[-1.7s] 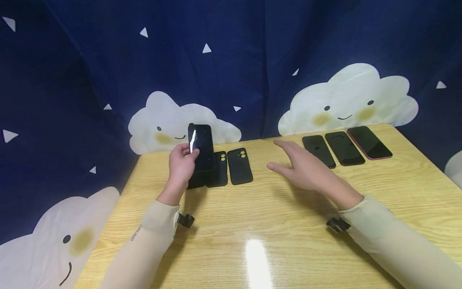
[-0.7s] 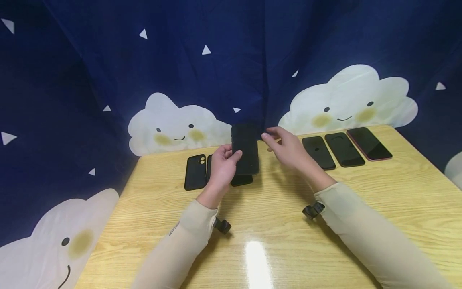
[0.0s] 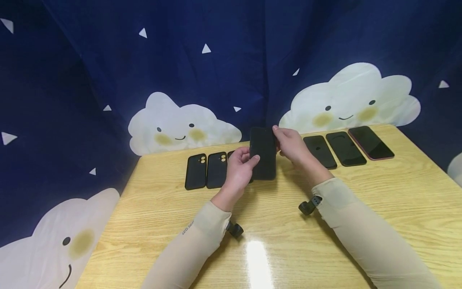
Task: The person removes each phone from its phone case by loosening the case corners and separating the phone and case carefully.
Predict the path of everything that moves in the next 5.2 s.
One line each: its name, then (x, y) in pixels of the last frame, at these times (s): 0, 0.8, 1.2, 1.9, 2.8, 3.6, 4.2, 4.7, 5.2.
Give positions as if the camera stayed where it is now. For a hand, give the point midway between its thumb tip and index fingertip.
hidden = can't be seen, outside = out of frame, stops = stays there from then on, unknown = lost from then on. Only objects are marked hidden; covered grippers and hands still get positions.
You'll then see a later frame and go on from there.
black smartphone: (263, 153) (267, 154) (268, 154) (261, 149) (237, 138) (237, 137) (240, 139) (247, 143) (253, 147)
black phone case: (263, 153) (267, 155) (268, 155) (261, 149) (237, 139) (237, 138) (240, 139) (247, 144) (253, 148)
left hand: (260, 153) (265, 155) (265, 155) (258, 148) (236, 137) (235, 136) (238, 138) (245, 141) (250, 145)
right hand: (274, 135) (275, 129) (276, 128) (268, 130) (247, 161) (252, 159) (253, 160) (265, 144) (271, 134)

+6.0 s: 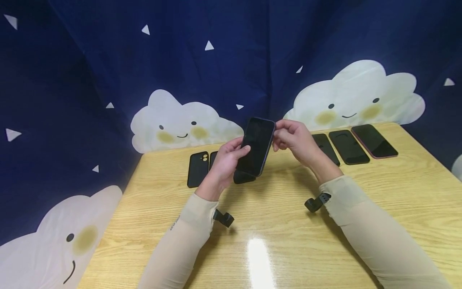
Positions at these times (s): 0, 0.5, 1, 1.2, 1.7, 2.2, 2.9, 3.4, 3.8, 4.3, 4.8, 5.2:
black smartphone: (256, 146) (259, 146) (253, 143) (250, 143) (254, 138) (276, 133) (295, 145) (296, 150) (296, 152) (293, 154) (294, 154) (292, 149)
black phone case: (256, 147) (257, 147) (251, 143) (249, 144) (244, 142) (243, 140) (243, 140) (243, 140) (244, 140) (244, 140) (240, 138) (229, 141)
left hand: (254, 143) (256, 143) (249, 141) (247, 141) (243, 138) (238, 137) (237, 136) (238, 137) (239, 138) (239, 138) (235, 136) (224, 138)
right hand: (276, 134) (277, 131) (263, 135) (261, 138) (266, 139) (290, 132) (306, 145) (307, 150) (305, 150) (303, 152) (299, 151) (294, 151)

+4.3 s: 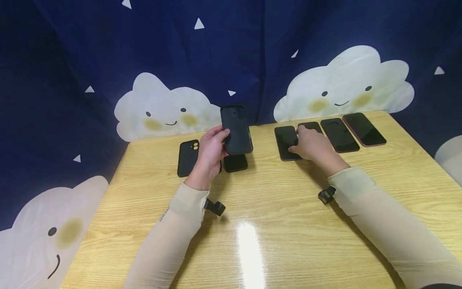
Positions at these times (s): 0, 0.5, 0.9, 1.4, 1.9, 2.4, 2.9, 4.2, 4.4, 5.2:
black phone case: (236, 129) (232, 127) (221, 130) (205, 134) (191, 138) (178, 144) (169, 150) (168, 158) stops
left hand: (231, 127) (227, 124) (215, 127) (199, 131) (184, 135) (170, 140) (161, 146) (162, 154) stops
right hand: (296, 142) (292, 141) (287, 141) (282, 145) (277, 150) (273, 154) (272, 158) (273, 162) unknown

